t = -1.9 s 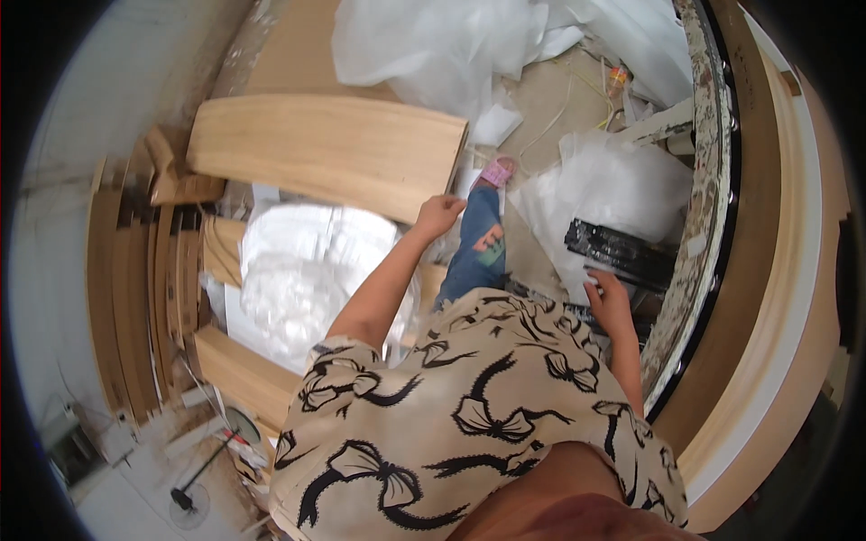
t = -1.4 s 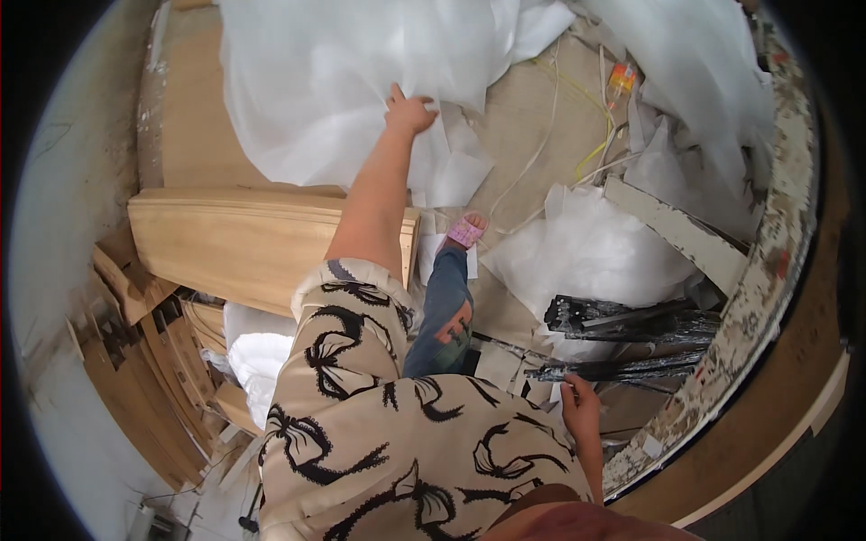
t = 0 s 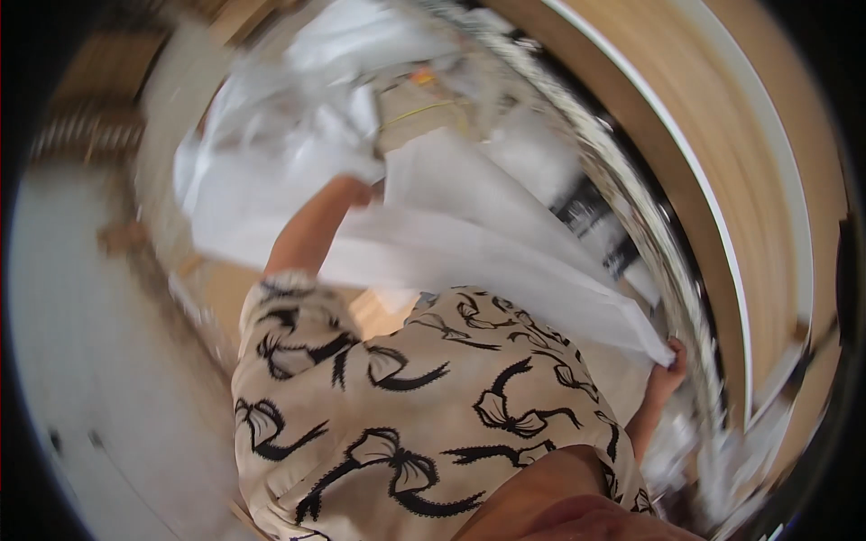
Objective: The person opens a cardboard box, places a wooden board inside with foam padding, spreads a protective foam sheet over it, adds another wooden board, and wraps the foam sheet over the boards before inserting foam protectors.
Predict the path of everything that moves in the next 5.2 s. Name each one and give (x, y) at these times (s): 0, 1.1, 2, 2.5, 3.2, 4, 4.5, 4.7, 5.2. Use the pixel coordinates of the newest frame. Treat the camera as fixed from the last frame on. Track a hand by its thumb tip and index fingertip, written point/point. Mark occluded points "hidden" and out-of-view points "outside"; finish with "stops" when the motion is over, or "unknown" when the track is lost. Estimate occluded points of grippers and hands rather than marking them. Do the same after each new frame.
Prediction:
translucent white foam sheet: (480, 243) hidden (756, 240) (714, 156) (705, 131) (706, 147) (729, 120) (729, 118) (731, 128)
left hand: (370, 206)/(376, 198) outside outside outside outside outside unknown

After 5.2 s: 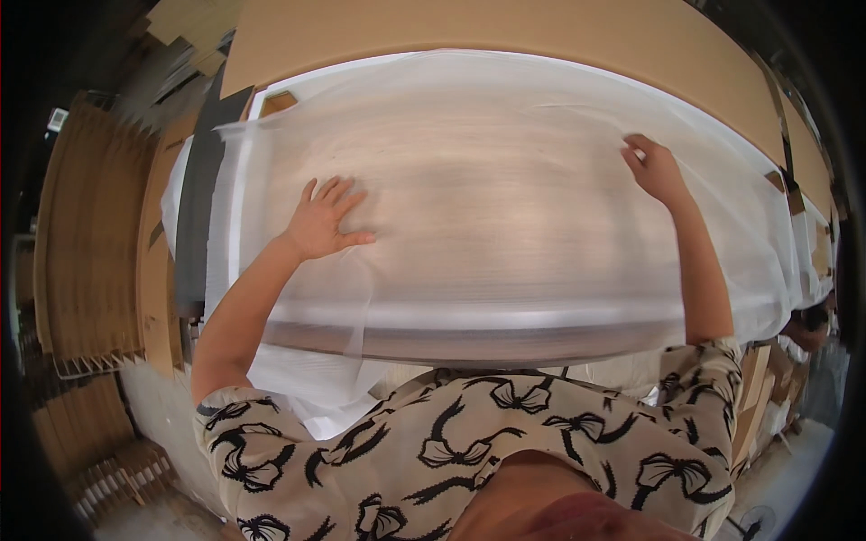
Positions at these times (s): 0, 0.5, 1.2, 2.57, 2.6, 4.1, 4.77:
translucent white foam sheet: (494, 216) (442, 247) (580, 223) (737, 292) (740, 285) (746, 257) (764, 257)
left hand: (368, 243)/(364, 193) (254, 291)/(221, 277) (428, 267)/(455, 236) (699, 324)/(721, 309) (703, 323)/(724, 309) (748, 181)/(746, 169) (762, 182)/(765, 175)
right hand: (625, 152)/(627, 142) (566, 170)/(564, 141) (552, 257)/(558, 212) (728, 340)/(723, 336) (736, 333)/(731, 329) (795, 290)/(804, 285) (801, 279)/(805, 276)

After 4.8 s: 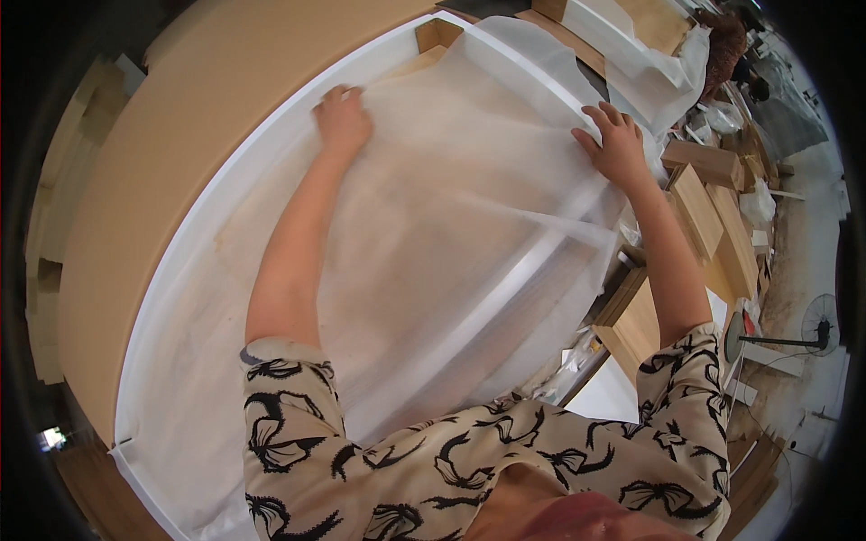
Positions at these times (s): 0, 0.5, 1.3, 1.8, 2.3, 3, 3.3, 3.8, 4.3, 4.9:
translucent white foam sheet: (413, 250) (445, 226) (433, 206) (420, 201) (498, 101) stops
long wooden board: (639, 331) (639, 331) (639, 331) (639, 331) (639, 331) (646, 350) (638, 349) (631, 346) (614, 353) (696, 348)
left hand: (365, 109)/(362, 91) (476, 76)/(446, 50) (501, 96)/(482, 71) (443, 132)/(427, 114) (634, 231)/(627, 225) (611, 319)/(603, 310) (615, 327)/(607, 321) (604, 292)/(598, 272) (619, 295)/(605, 276) (704, 262)/(687, 240)
right hand: (583, 130)/(591, 112) (619, 342)/(629, 323) (597, 410)/(606, 398) (599, 433)/(601, 427) (602, 431)/(601, 431) (617, 371)/(611, 371) (630, 371)/(618, 374) (609, 374)/(598, 375) (611, 403)/(603, 397) (648, 422)/(639, 407)

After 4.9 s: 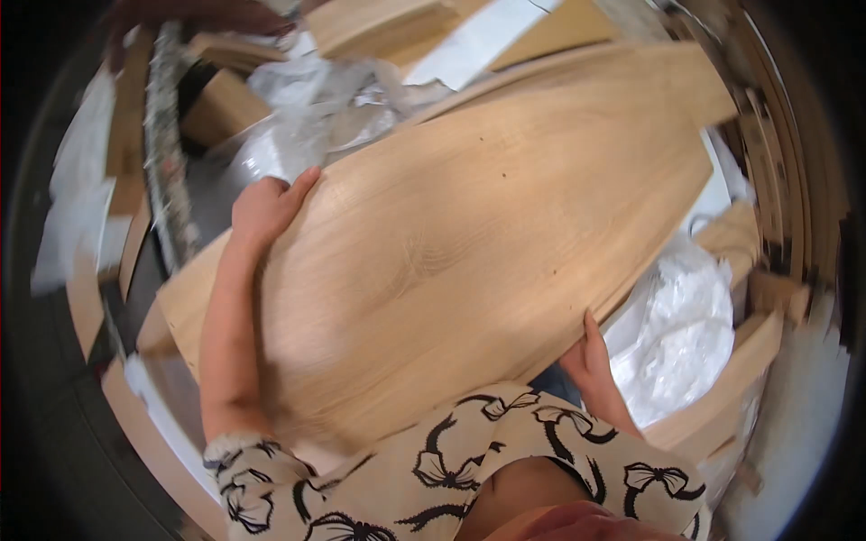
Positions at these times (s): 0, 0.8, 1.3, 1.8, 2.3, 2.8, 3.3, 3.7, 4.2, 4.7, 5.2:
long wooden board: (467, 250) (329, 391) (307, 538) (275, 523) (341, 498) (342, 497) (373, 531) outside (403, 532) (405, 524) (391, 513)
left hand: (317, 175)/(285, 207) (178, 466)/(179, 466) outside outside outside outside (319, 536)/(311, 534) outside (342, 539)/(352, 537) (345, 538)/(351, 535) (351, 536)/(351, 534)
right hand: (588, 310)/(560, 303) (619, 205)/(601, 191) (400, 79)/(373, 49) (241, 441)/(232, 434) (326, 430)/(317, 427) (352, 391)/(344, 385) (327, 350)/(325, 345) (348, 382)/(344, 373) (361, 364)/(381, 356) (361, 347)/(381, 342) (367, 376)/(380, 367)

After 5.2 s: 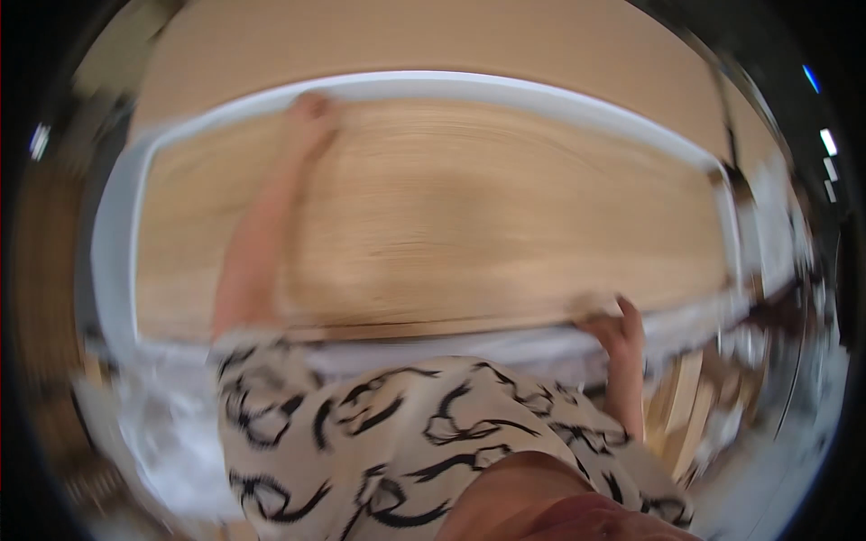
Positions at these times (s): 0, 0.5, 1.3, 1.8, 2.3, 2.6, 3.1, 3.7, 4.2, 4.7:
translucent white foam sheet: (474, 354) (474, 354) (306, 305) (320, 299) (349, 292) (437, 260) (437, 260) (437, 260) (436, 243) (426, 237)
long wooden board: (433, 216) (440, 201) (331, 177) (324, 168) (420, 143) stops
left hand: (343, 105)/(335, 104) (225, 342)/(217, 335) (166, 305)/(167, 293) (168, 312)/(170, 296) (170, 310)/(169, 301) (184, 286)/(182, 281) (325, 296)/(323, 281) (394, 354)/(390, 354) (262, 323)/(288, 300) (265, 323)/(266, 325)
right hand: (622, 299)/(598, 296) (657, 272)/(639, 254) (271, 281)/(244, 271) (292, 276)/(237, 270) (338, 233)/(317, 223) (375, 195)/(361, 171) (420, 217)/(418, 193) (609, 317)/(614, 312) (628, 273)/(608, 261) (626, 274)/(622, 265)

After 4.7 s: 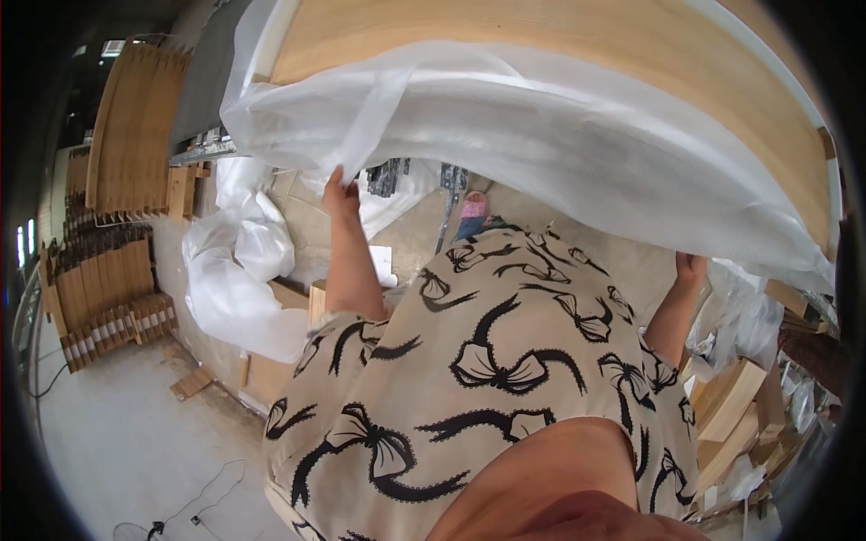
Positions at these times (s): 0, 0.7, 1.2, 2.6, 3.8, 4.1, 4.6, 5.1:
translucent white foam sheet: (514, 135) outside outside (631, 391) stops
white foam protector strip: hidden hidden hidden hidden (454, 323) (442, 324) (457, 331) (541, 271)
left hand: (338, 166)/(338, 169) outside outside (642, 226)/(651, 232) (583, 166)/(587, 160) (513, 261)/(518, 257) (456, 323)/(461, 311) (529, 257)/(535, 256)

